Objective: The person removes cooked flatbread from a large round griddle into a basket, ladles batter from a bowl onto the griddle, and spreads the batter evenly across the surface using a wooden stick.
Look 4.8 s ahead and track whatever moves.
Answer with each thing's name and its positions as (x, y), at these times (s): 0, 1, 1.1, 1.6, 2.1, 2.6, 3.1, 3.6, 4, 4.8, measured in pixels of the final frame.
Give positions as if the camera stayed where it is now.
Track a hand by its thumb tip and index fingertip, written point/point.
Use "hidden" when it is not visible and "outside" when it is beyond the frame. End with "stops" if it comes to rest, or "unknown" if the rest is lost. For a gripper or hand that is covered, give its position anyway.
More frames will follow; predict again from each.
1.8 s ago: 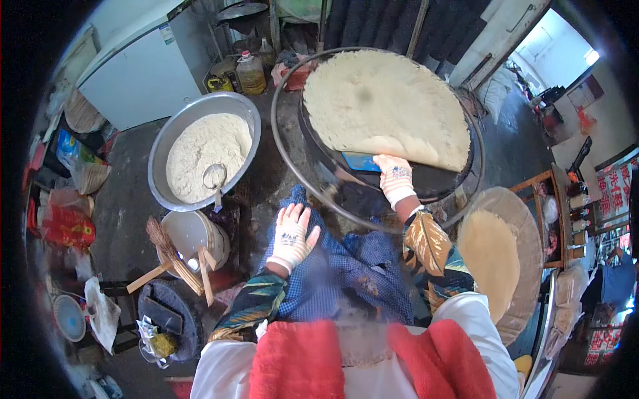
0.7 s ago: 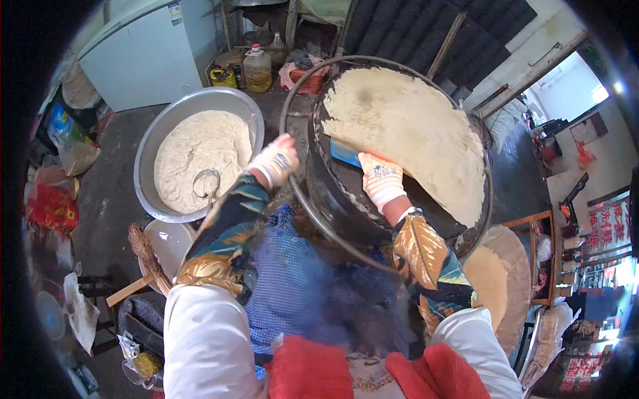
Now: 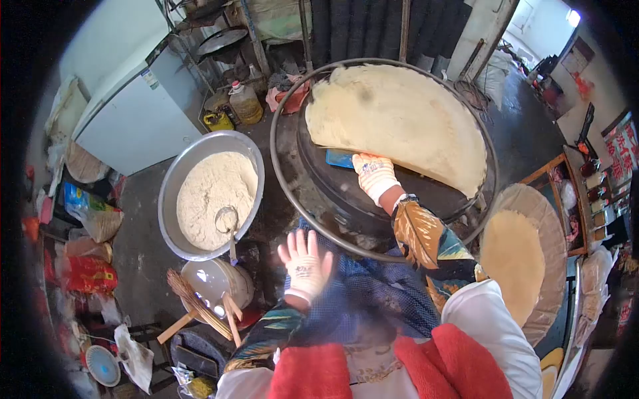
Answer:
blue scraper: (341, 159) (338, 155) (335, 159) (351, 145) (358, 140) (435, 207) (486, 264) (480, 332) (472, 369) (468, 375)
large thin cooked flatbread: (397, 122) (411, 129) (408, 129) (427, 150) (428, 158) (408, 153) (453, 166) (453, 166) (427, 139) (404, 162)
round black rotating griddle with ring rail: (387, 155) (387, 155) (387, 155) (400, 168) stops
left hand: (330, 257)/(312, 233) (311, 247)/(297, 228) (290, 224)/(277, 206) (389, 280)/(379, 271) (378, 294)/(373, 280) (372, 296)/(369, 283) (381, 308)/(381, 300) (461, 304)/(478, 288) (414, 170)/(414, 143) (383, 181)/(376, 154)
right hand: (361, 167)/(357, 158) (356, 165)/(355, 154) (354, 165)/(353, 153) (368, 160)/(368, 153) (371, 154)/(371, 154) (402, 163)/(402, 159) (489, 284)/(491, 272) (457, 389)/(465, 388) (465, 372)/(470, 376) (458, 233)/(440, 237)

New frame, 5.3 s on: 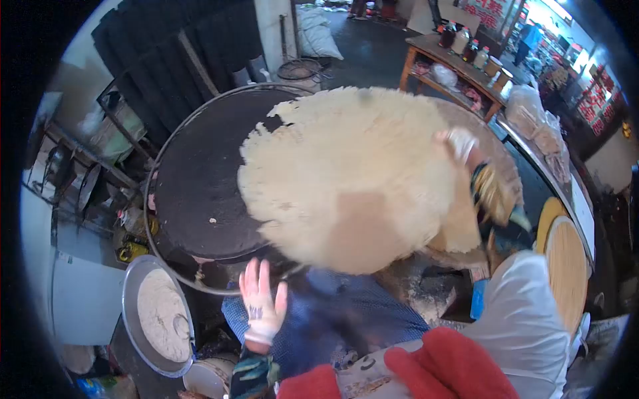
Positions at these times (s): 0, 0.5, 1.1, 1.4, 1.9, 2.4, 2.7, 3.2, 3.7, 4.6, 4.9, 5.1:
large thin cooked flatbread: (347, 178) (442, 187) (440, 186) (425, 185) stops
long wooden spreading stick: hidden hidden hidden hidden hidden hidden hidden hidden hidden (218, 396) (212, 391) (199, 384)
left hand: (282, 286)/(263, 263) (270, 317)/(255, 303) (241, 317)/(222, 310) (238, 317)/(220, 311) (239, 317)/(223, 311) (236, 314)/(223, 307) unknown
right hand: (435, 138)/(438, 146) (429, 91)/(435, 92) (409, 223)/(409, 221) (385, 210)/(389, 207) (319, 232)/(314, 235) (319, 228)/(311, 236) (321, 229)/(313, 234) (320, 227)/(312, 230) (321, 228)/(309, 231) (218, 389)/(217, 377) (224, 384)/(220, 380) (227, 368)/(226, 353)

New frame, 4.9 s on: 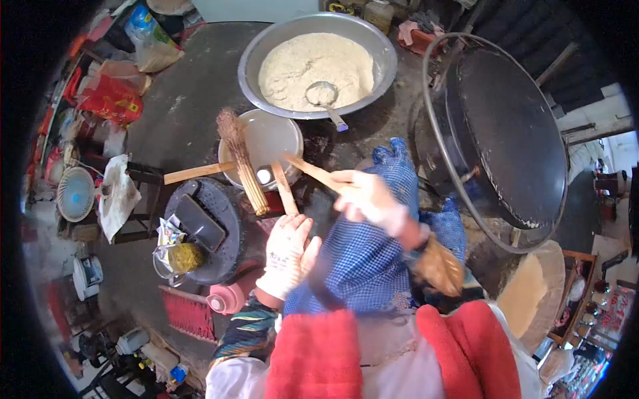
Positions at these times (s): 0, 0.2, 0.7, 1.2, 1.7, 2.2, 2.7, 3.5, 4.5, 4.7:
long wooden spreading stick: (319, 175) (367, 167) (437, 121) (441, 109) (445, 111) (444, 132) (501, 160) (558, 199) (556, 206) (557, 207)
flat wooden stick: (288, 198) (295, 205) (304, 216) (312, 226) stops
metal ladle with blue handle: (327, 104) (327, 104) (332, 100) (345, 49) (345, 95) (334, 118) (290, 95) (438, 82) (505, 168) (514, 171)
left hand: (317, 239)/(311, 221) (309, 227)/(311, 220) (349, 110)/(345, 121) (338, 70)/(332, 62) (327, 129)/(333, 107) (329, 149)/(331, 156) (327, 139)/(330, 129) (454, 126)/(446, 134) (469, 180)/(492, 175) (479, 187)/(500, 179)
right hand: (344, 191)/(335, 179) (461, 227)/(440, 204) (407, 202)/(405, 197) (406, 196)/(403, 191) (406, 195)/(405, 189) (428, 193)/(418, 187) (515, 281)/(514, 284) (511, 227)/(504, 228) (516, 232)/(512, 234) (516, 232)/(514, 238)

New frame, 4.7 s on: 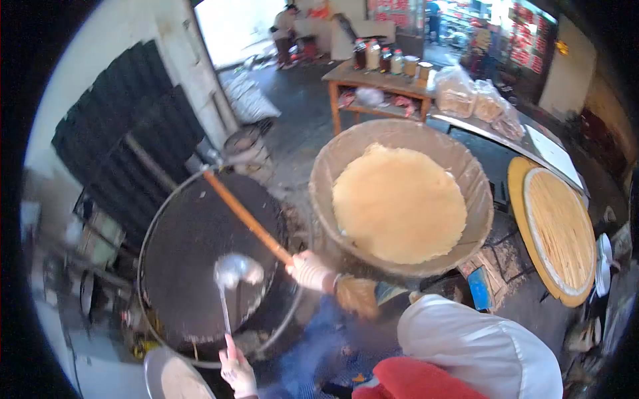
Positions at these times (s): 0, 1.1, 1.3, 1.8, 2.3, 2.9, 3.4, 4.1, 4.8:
long wooden spreading stick: (250, 219) (235, 267) (232, 276) (236, 275) (232, 284) (235, 268) (239, 254) (238, 287) (244, 258)
metal ladle with blue handle: (224, 294) outside outside outside stops

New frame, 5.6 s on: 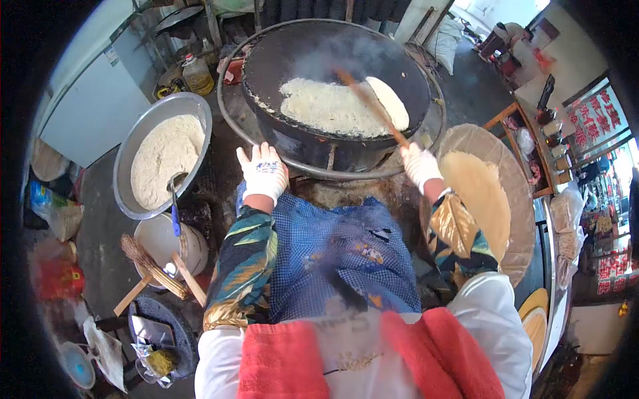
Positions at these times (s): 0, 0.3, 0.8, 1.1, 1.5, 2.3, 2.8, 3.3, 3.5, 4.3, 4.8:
round black rotating griddle with ring rail: (334, 84) (335, 84) (332, 82) (333, 82) (337, 84) (338, 84) (351, 78) (353, 81) (350, 82) (340, 87) (331, 96)
long wooden spreading stick: (372, 108) (375, 98) (363, 112) (375, 105) (383, 101) (385, 107) (373, 99) (387, 97) (385, 104) stops
left hand: (279, 165)/(269, 147) (263, 160)/(256, 140) (323, 184)/(314, 164) (313, 187)/(304, 163) (293, 175)/(282, 155) (316, 177)/(305, 161) (309, 186)/(301, 160) (288, 177)/(277, 154) (277, 173)/(267, 150) (297, 180)/(289, 157) (277, 168)/(268, 148)
right hand: (405, 150)/(411, 153) (403, 150)/(410, 155) (397, 160)/(404, 164) (405, 148)/(412, 154) (409, 147)/(417, 152) (407, 148)/(414, 154) (407, 151)/(411, 155) (407, 143)/(410, 148) (407, 153)/(412, 159) (409, 147)/(416, 152) (407, 154)/(414, 159)

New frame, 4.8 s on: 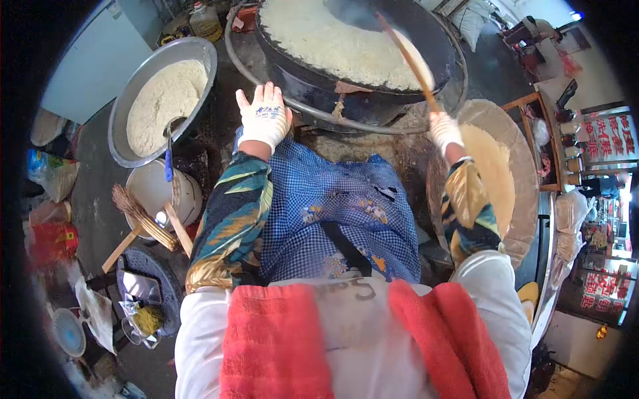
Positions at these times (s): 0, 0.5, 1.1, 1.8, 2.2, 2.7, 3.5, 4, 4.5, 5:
round black rotating griddle with ring rail: (351, 42) (354, 37) (355, 33) (357, 31) (361, 29) (384, 33) (376, 30) (375, 29) (364, 32) (373, 35)
long wooden spreading stick: (407, 62) (381, 65) (409, 59) (399, 60) (414, 64) (393, 61) (418, 59) (417, 63) (368, 67) (418, 64)
left hand: (283, 111)/(275, 89) (297, 110)/(287, 91) (313, 130)/(306, 104) (276, 107)/(267, 85) (334, 134)/(325, 108) (308, 135)/(301, 106) (279, 111)/(268, 88) (317, 134)/(310, 104) (295, 120)/(287, 95) (277, 109)/(270, 83)

